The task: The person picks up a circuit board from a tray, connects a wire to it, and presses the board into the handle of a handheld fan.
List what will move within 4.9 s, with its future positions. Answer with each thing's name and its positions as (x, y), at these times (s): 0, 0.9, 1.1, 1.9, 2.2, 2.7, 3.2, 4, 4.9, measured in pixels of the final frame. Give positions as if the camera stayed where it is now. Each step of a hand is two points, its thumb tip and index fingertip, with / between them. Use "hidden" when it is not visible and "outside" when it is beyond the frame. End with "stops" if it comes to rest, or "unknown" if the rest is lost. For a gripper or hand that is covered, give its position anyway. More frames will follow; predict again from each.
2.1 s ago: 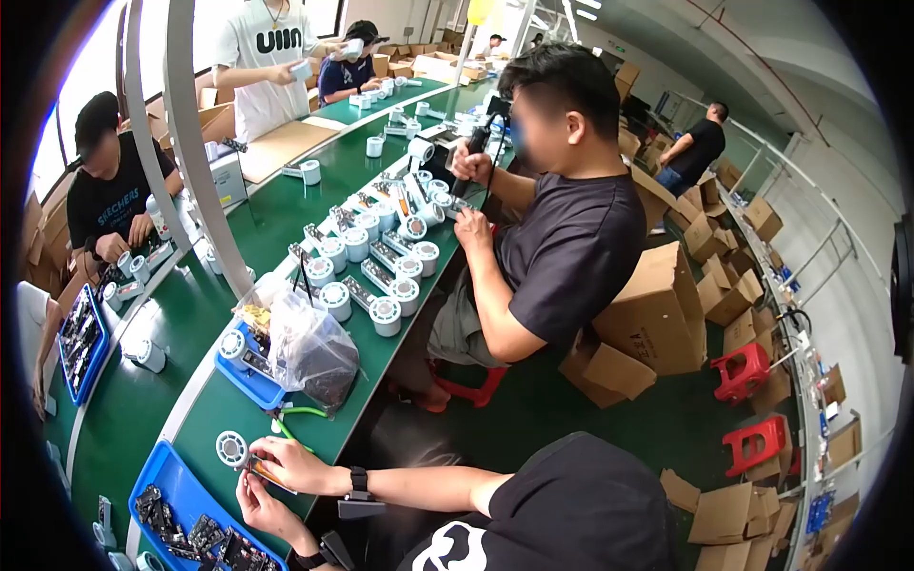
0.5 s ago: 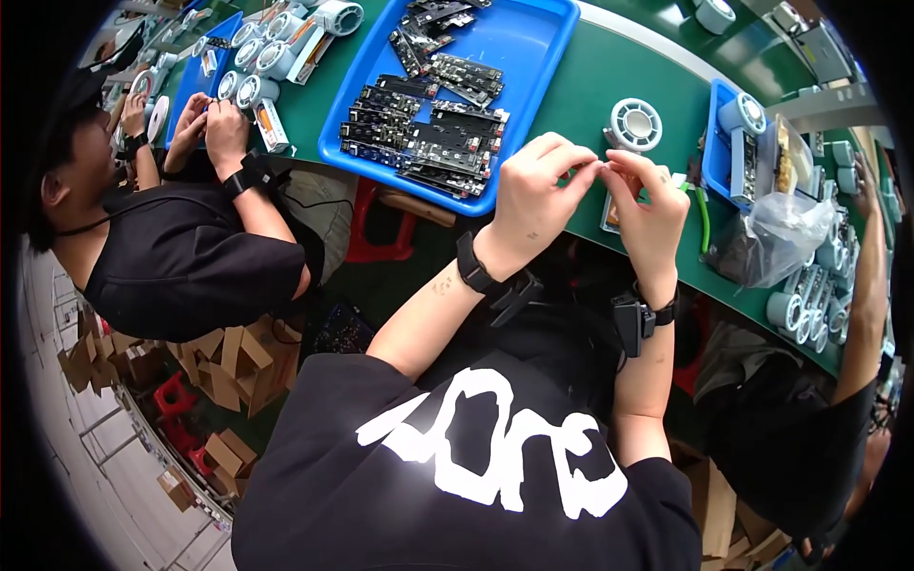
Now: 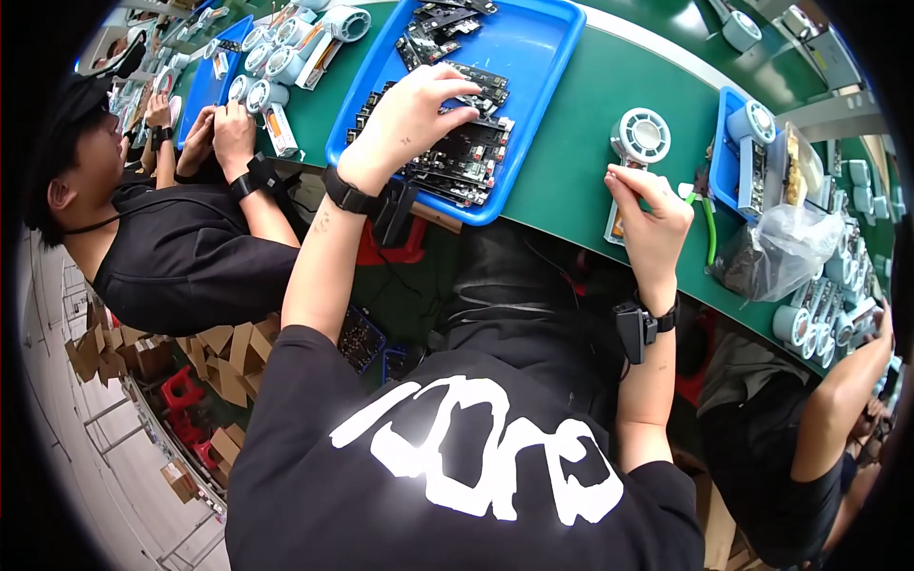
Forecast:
black circuit board: (468, 97) (582, 186) (578, 180) (587, 179) (583, 177) (583, 181) (591, 183) (586, 188) (651, 263)
left hand: (472, 109)/(474, 89) (580, 184)/(583, 179) (581, 178)/(580, 174) (589, 187)/(595, 152) (585, 191)/(593, 154) (580, 195)/(592, 157) (587, 192)/(605, 158) (591, 200)/(593, 158) (638, 203)/(657, 198)
right hand: (611, 183)/(615, 167) (614, 180)/(618, 170) (613, 183)/(617, 173) (609, 180)/(613, 172) (607, 179)/(612, 170) (607, 178)/(607, 170) (615, 180)/(616, 167) (629, 221)/(658, 187) (639, 260)/(659, 236)

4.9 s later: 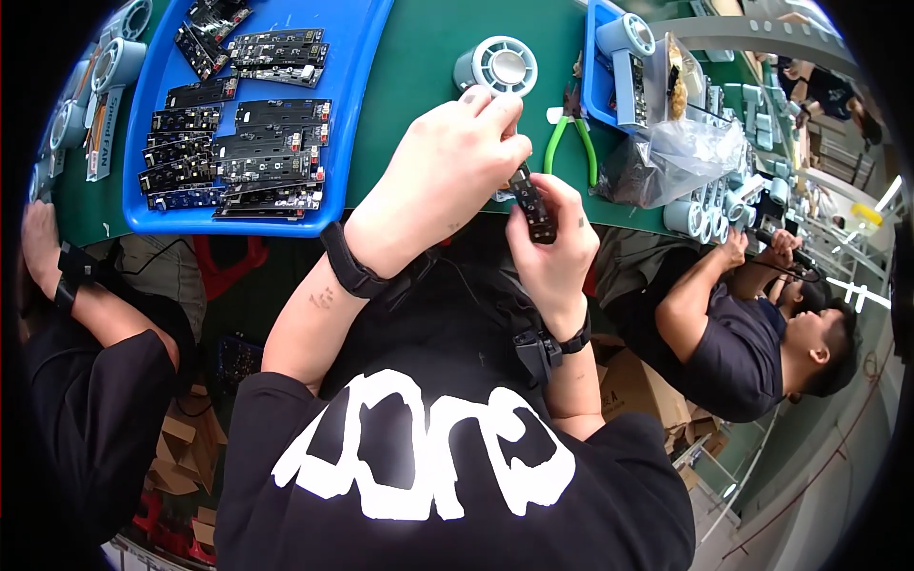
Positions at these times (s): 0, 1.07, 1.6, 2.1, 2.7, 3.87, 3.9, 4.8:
black circuit board: (531, 203) (562, 156) (557, 145) (554, 146) (553, 142) (548, 147) (547, 146) (548, 138)
left hand: (503, 141)/(525, 131) (531, 127)/(535, 112) (535, 128)/(536, 115) (533, 131)/(527, 128) (530, 133)/(521, 132) (524, 140)/(528, 129) stops
right hand: (516, 201)/(536, 172) (564, 151)/(558, 114) (558, 151)/(558, 107) (555, 152)/(553, 110) (543, 152)/(559, 109) (542, 160)/(547, 116) (543, 160)/(546, 116) (559, 153)/(539, 117)

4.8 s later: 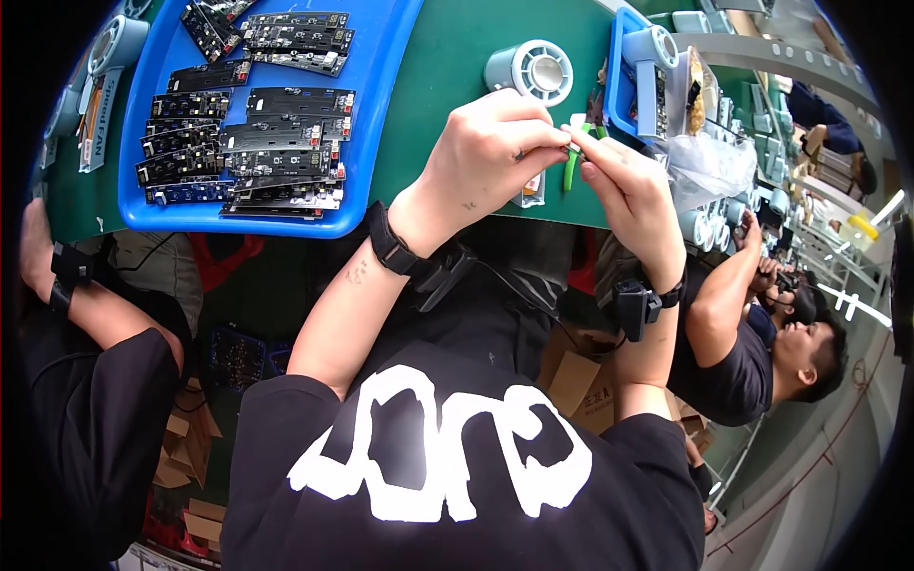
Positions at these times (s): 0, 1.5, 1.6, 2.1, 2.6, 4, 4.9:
left hand: (556, 153)/(565, 136) (563, 166)/(564, 152) (562, 160)/(560, 149) (563, 161)/(571, 144) (543, 153)/(538, 130) (562, 134)/(558, 129) (563, 137)/(559, 129)
right hand: (584, 163)/(568, 125) (588, 179)/(569, 143) (588, 177)/(571, 141) (590, 178)/(577, 147) (579, 186)/(570, 148) (582, 157)/(592, 123) (579, 168)/(591, 134)

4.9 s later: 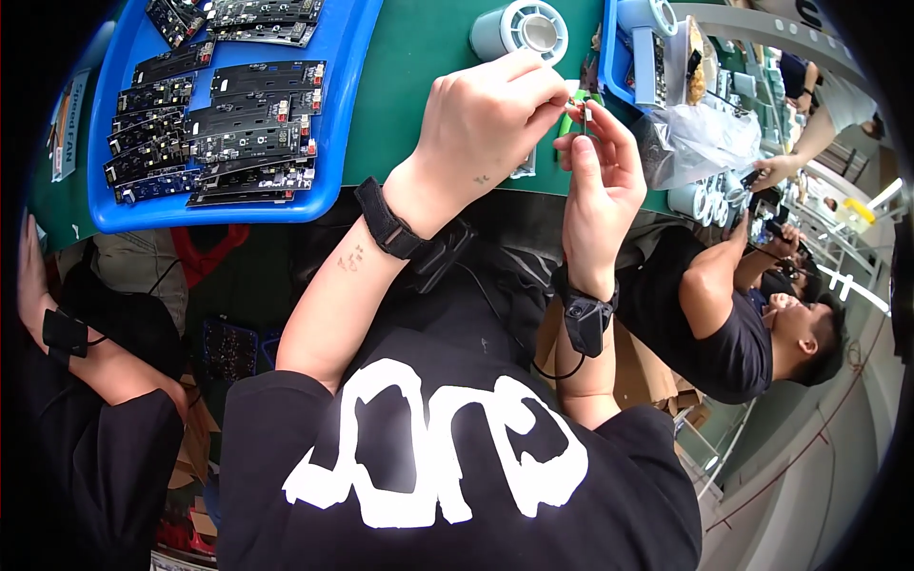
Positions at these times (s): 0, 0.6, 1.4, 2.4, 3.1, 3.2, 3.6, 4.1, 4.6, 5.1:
black circuit board: (584, 120) (578, 115) (571, 115) (559, 112) hidden hidden hidden hidden (566, 99) (540, 88)
left hand: (557, 104)/(553, 95) (550, 105)/(553, 95) (543, 107)/(540, 100) (539, 116)/(547, 96) (539, 124)/(534, 124) (560, 129)/(549, 132) (552, 109)/(543, 111) (559, 129)/(557, 125) (523, 106)/(505, 68) (512, 98)/(507, 82)
right hand: (575, 137)/(588, 101) (560, 140)/(583, 103) (567, 136)/(576, 96) (561, 131)/(557, 94) (582, 145)/(574, 117) (600, 153)/(592, 124) (593, 134)/(580, 110) (597, 146)/(589, 118) (577, 112)/(565, 81) (554, 94)/(537, 74)

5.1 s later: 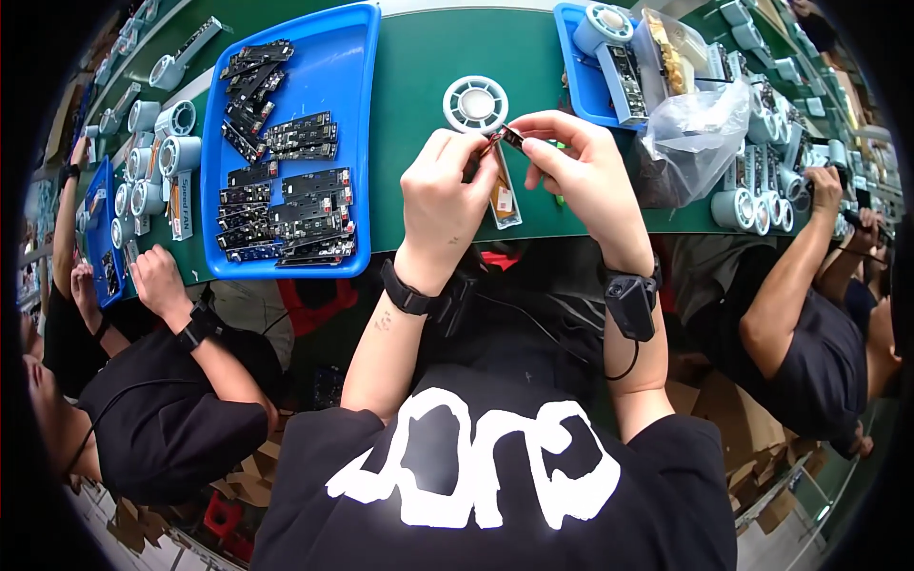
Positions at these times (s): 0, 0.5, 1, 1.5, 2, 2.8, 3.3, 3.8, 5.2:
black circuit board: (513, 140) (519, 149) (509, 138) (506, 157) (496, 165) (513, 146) (528, 140) (520, 152) (529, 167)
left hand: (497, 155)/(486, 144) (478, 141)/(477, 134) (469, 142)/(469, 130) (472, 152)/(475, 147) (484, 181)/(478, 161) (467, 177)/(474, 140) (493, 188)/(496, 145) (473, 182)/(480, 135) (483, 195)/(490, 155)
right hand: (523, 141)/(509, 128) (524, 150)/(510, 136) (517, 143)/(506, 129) (510, 169)/(503, 153) (505, 168)/(506, 144) (519, 158)/(516, 133) (531, 159)/(526, 134) (518, 156)/(516, 130) (506, 154)/(508, 134)

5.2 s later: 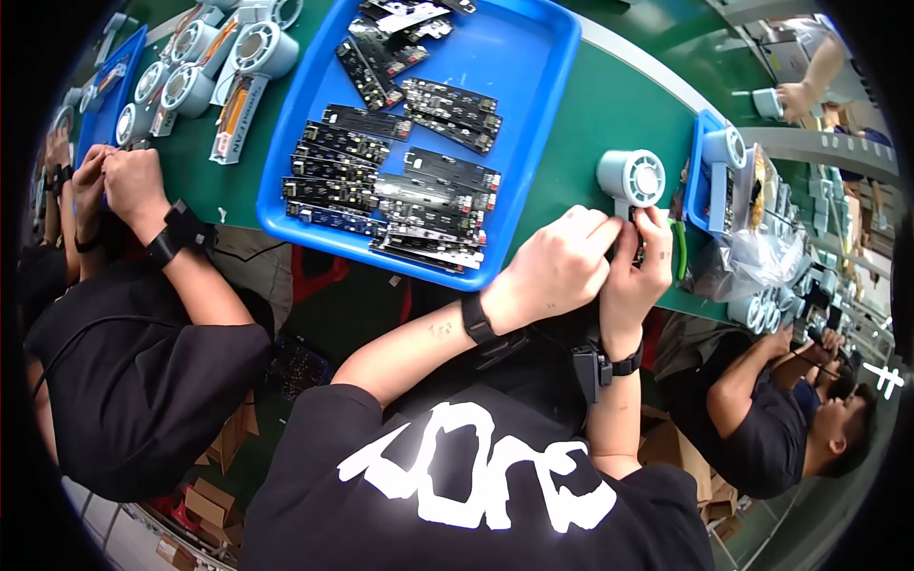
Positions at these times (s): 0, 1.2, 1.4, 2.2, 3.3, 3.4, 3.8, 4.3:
light blue handheld fan: (628, 191) outside outside (737, 71) stops
light blue handheld fan: outside outside outside outside (615, 180) (608, 174) stops
black circuit board: hidden hidden hidden hidden hidden hidden (455, 126) (572, 203)
left hand: (594, 251)/(614, 221) (586, 244)/(599, 239) (583, 239)/(588, 240) (597, 236)/(585, 246) (451, 133)/(475, 95) (447, 137)/(470, 100) (443, 141)/(462, 106) (580, 225)/(569, 195)
right hand: (621, 222)/(632, 208) outside outside outside (582, 216)/(614, 202) (592, 223)/(620, 201) (602, 201)/(608, 187) (614, 190)/(617, 185)

